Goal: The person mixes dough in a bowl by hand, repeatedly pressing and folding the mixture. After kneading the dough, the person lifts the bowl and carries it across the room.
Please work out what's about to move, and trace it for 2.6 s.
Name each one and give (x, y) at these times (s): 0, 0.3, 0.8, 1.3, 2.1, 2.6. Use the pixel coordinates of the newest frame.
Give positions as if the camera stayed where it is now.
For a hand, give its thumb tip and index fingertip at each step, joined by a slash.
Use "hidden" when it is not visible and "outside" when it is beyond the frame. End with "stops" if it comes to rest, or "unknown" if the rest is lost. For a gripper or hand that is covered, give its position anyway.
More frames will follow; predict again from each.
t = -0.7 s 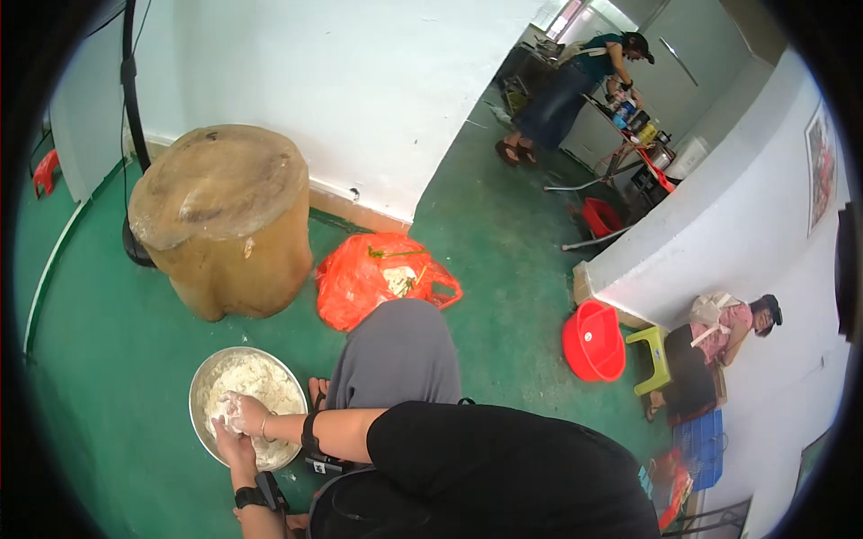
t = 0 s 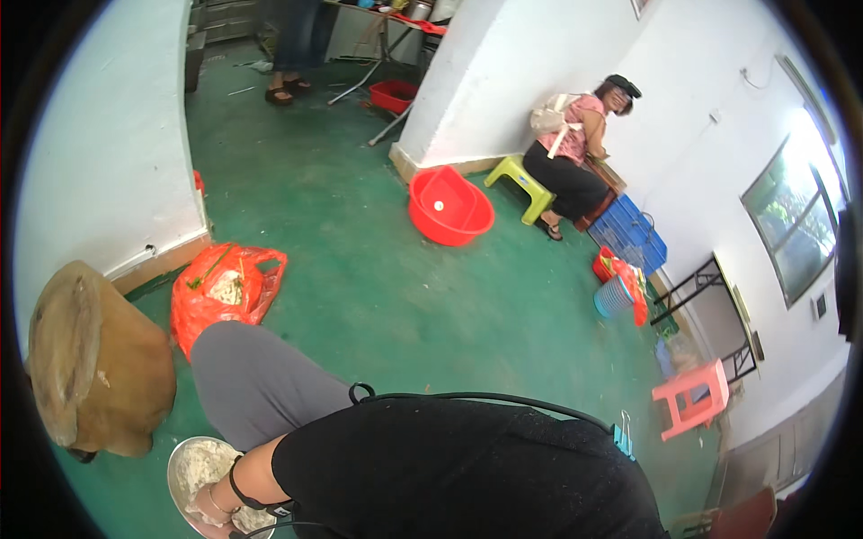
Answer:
floury dough mixture: (208, 473) (206, 471) (207, 471) (235, 503) (237, 501) (207, 475)
left hand: (202, 510)/(197, 505) (207, 499)/(199, 486) (199, 485)/(195, 477) (195, 501)/(195, 492) (203, 502)/(204, 497) (203, 480)/(207, 464)
right hand: (193, 513)/(190, 506) (197, 509)/(194, 503) (197, 498)/(194, 492) (199, 501)/(193, 491) (200, 504)/(194, 494) (220, 489)/(215, 484)

